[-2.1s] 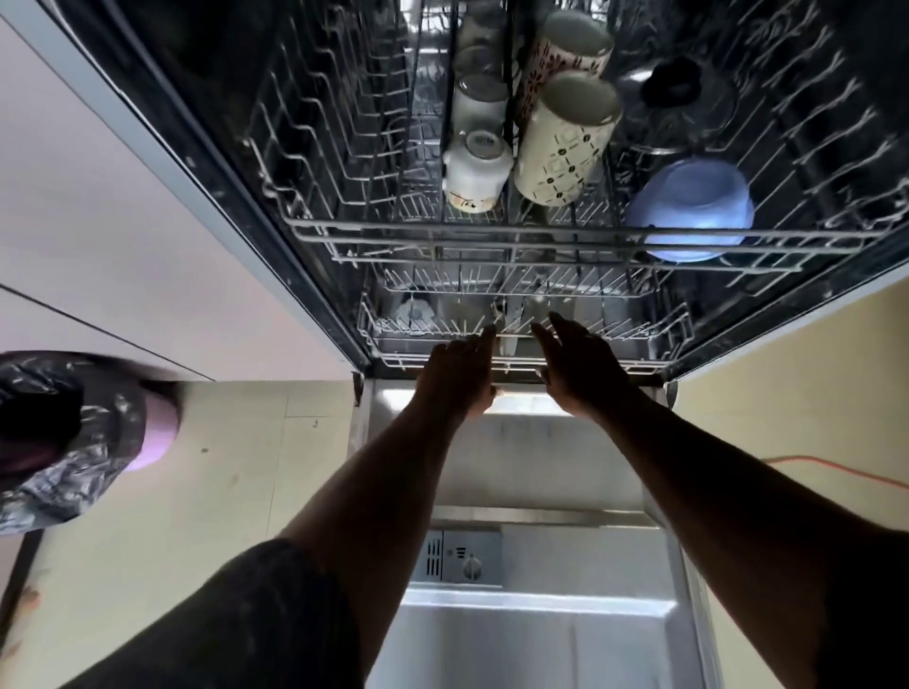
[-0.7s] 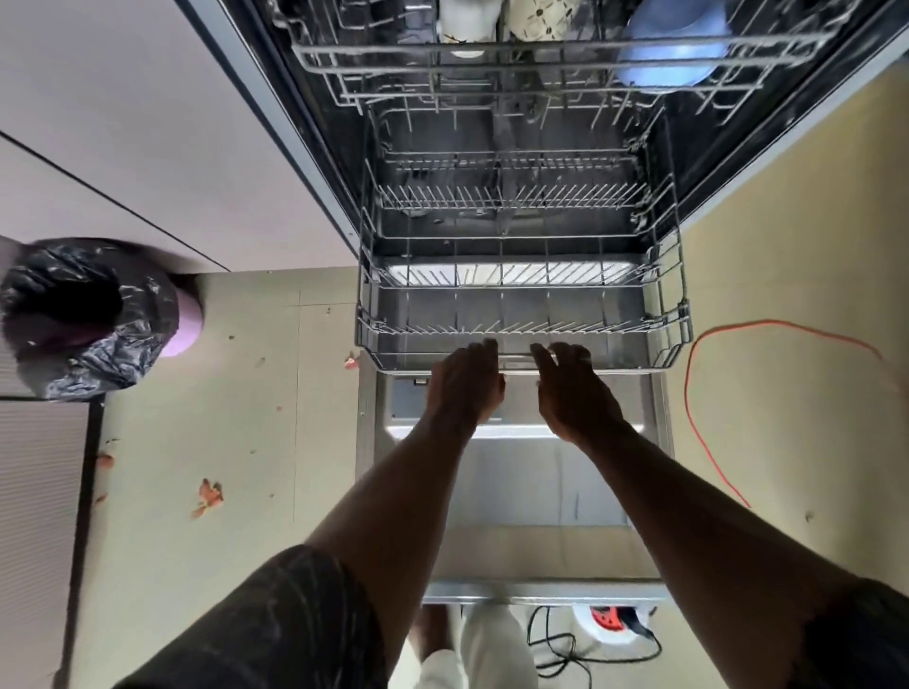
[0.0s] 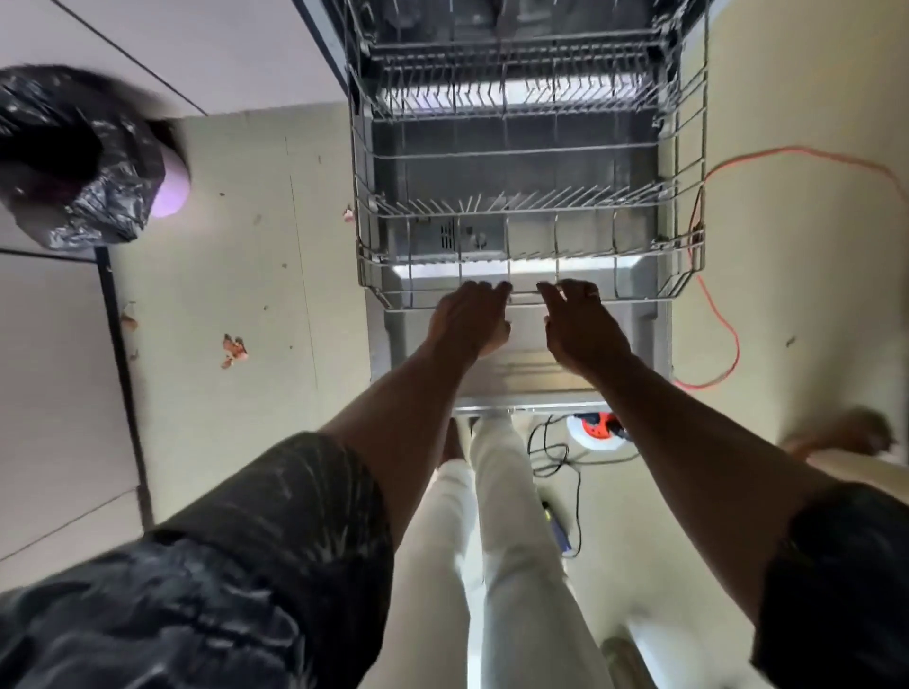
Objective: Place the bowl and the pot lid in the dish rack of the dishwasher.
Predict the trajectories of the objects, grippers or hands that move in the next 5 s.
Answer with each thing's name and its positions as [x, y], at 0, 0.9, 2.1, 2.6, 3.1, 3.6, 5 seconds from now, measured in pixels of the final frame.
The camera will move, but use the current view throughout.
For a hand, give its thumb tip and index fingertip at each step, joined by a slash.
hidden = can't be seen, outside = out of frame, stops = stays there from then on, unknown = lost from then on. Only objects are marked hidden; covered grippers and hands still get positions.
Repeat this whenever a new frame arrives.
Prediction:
lower wire dishwasher rack: [523, 159] [528, 195] [493, 134] stops
left hand: [507, 319]/[503, 282] [530, 355]/[516, 306] unknown
right hand: [557, 323]/[548, 287] [550, 345]/[560, 314] unknown

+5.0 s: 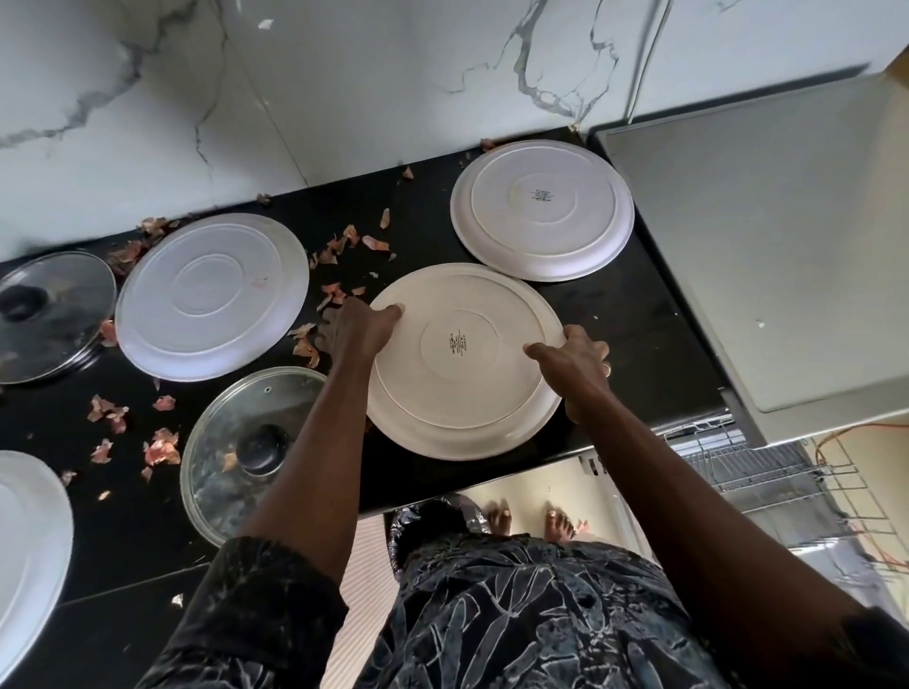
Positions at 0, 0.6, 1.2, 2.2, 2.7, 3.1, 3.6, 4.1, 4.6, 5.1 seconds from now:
large white plate with logo: [460, 355] [464, 359] [618, 375] outside [908, 593] outside outside [886, 501] [891, 513] [894, 516]
left hand: [401, 305]/[364, 317] [400, 293]/[362, 305] [563, 300]/[534, 308] outside [860, 521]/[843, 497] outside/[905, 431] [876, 436]/[870, 419] [851, 446]/[846, 430] [839, 455]/[830, 439] [826, 465]/[821, 440]
right hand: [529, 342]/[565, 331] [532, 350]/[556, 350] [710, 386]/[739, 373] outside outside outside outside [906, 552]/outside [901, 566]/[904, 583] [892, 578]/[884, 587]

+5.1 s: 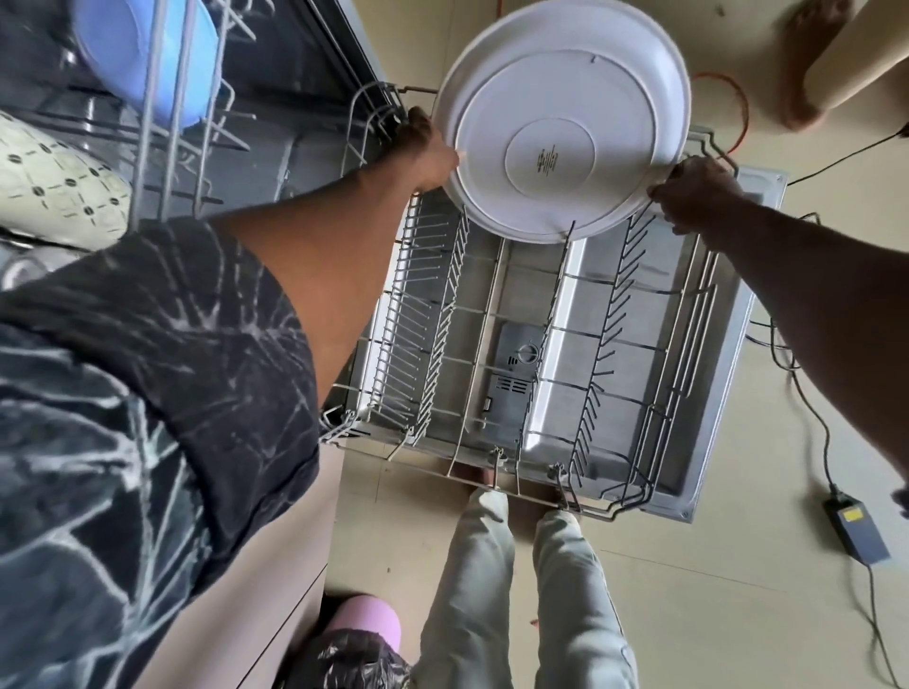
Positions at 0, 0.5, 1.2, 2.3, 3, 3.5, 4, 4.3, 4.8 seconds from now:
left hand: [455, 155]/[421, 127] [446, 189]/[419, 160] unknown
right hand: [650, 190]/[658, 199] [688, 208]/[693, 200] outside/[698, 569] unknown

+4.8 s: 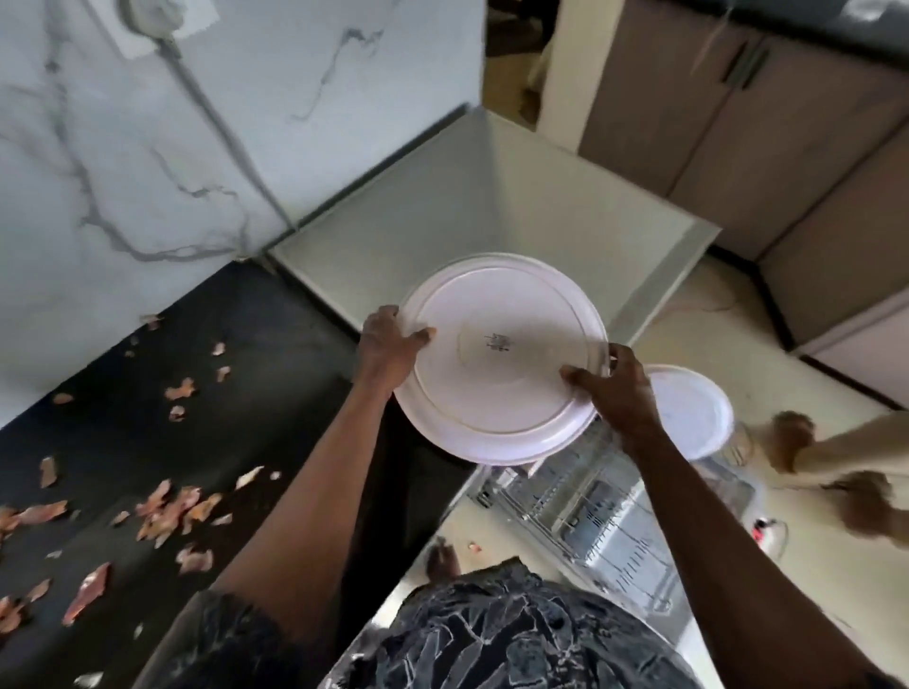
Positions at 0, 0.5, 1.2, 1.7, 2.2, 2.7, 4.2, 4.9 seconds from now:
white plate with logo: [498, 355] [702, 403] [704, 470] [679, 402] [662, 398] [662, 398] [659, 406] [668, 409]
left hand: [431, 330]/[399, 315] [656, 364]/[623, 339] [665, 443]/[644, 415] [636, 375]/[619, 360] [623, 370]/[608, 354] [624, 364]/[606, 349] [618, 391]/[602, 364] [691, 462]/[660, 433]
right hand: [564, 369]/[597, 350] [790, 430]/[824, 430] [754, 499]/[778, 509] [725, 432]/[742, 438] [707, 429]/[731, 433] [706, 423]/[728, 432] [699, 450]/[715, 454] [715, 482]/[727, 457]

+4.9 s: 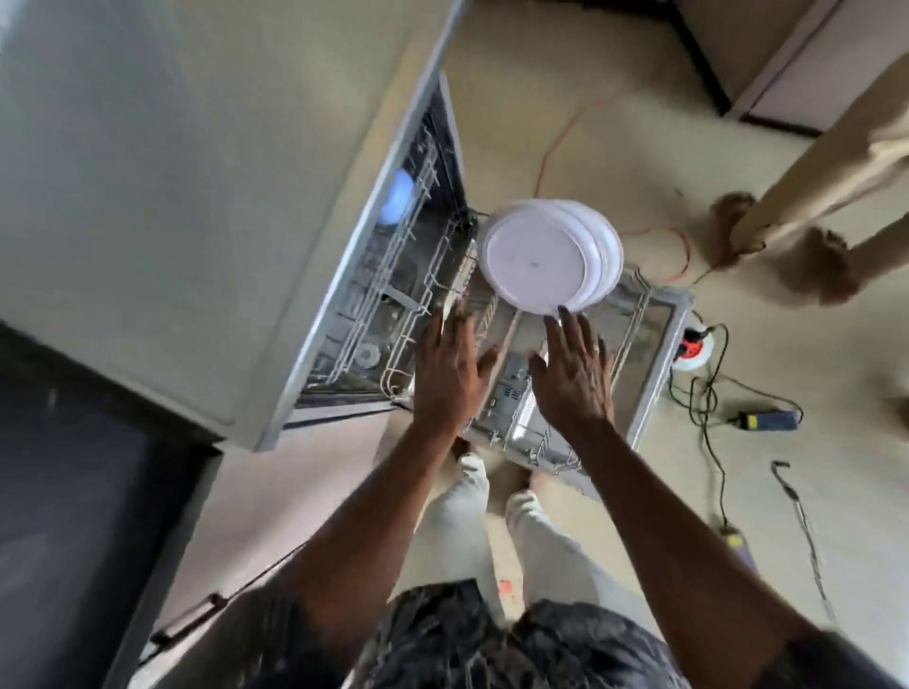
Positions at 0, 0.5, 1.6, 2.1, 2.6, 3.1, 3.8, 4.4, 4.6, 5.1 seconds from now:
left hand: [498, 347]/[468, 319] [298, 440]/[255, 415] outside outside outside outside outside outside outside outside
right hand: [533, 359]/[551, 321] [325, 397]/[333, 342] outside outside outside outside outside outside outside outside

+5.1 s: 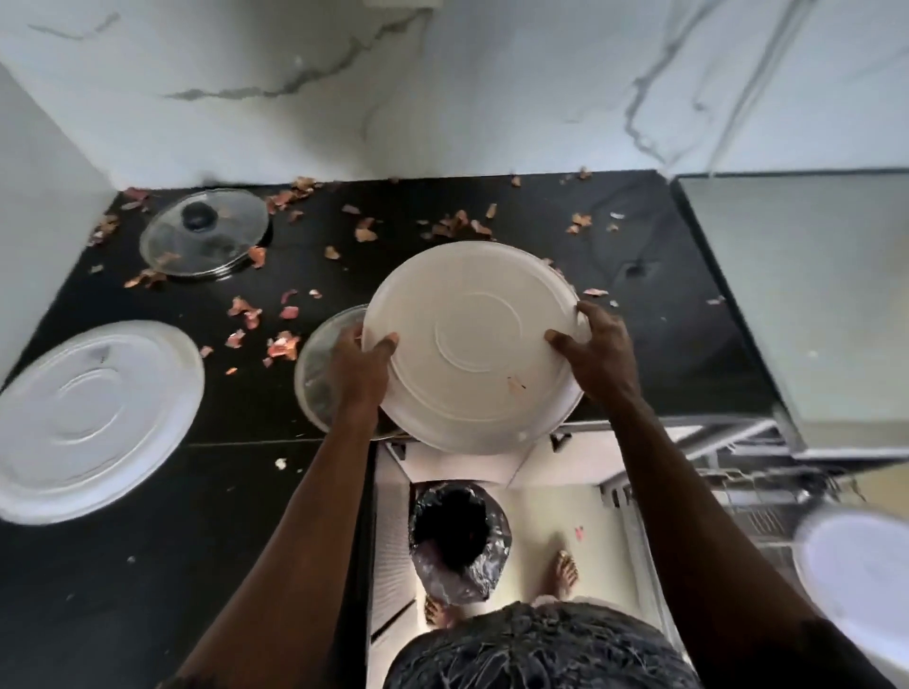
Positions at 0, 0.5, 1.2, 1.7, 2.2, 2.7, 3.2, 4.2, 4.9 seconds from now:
white plate with red stain: [477, 344] [682, 423] outside outside [875, 667] [893, 585] [905, 575] [886, 577] [882, 581]
left hand: [393, 335]/[372, 323] [609, 388]/[574, 366] [875, 581]/[836, 544] outside [838, 587]/[820, 553] [847, 525]/[844, 503] [871, 515]/[870, 484] [846, 515]/[848, 489] [852, 531]/[851, 496]
right hand: [548, 336]/[574, 307] [783, 443]/[807, 423] outside outside outside outside outside outside outside

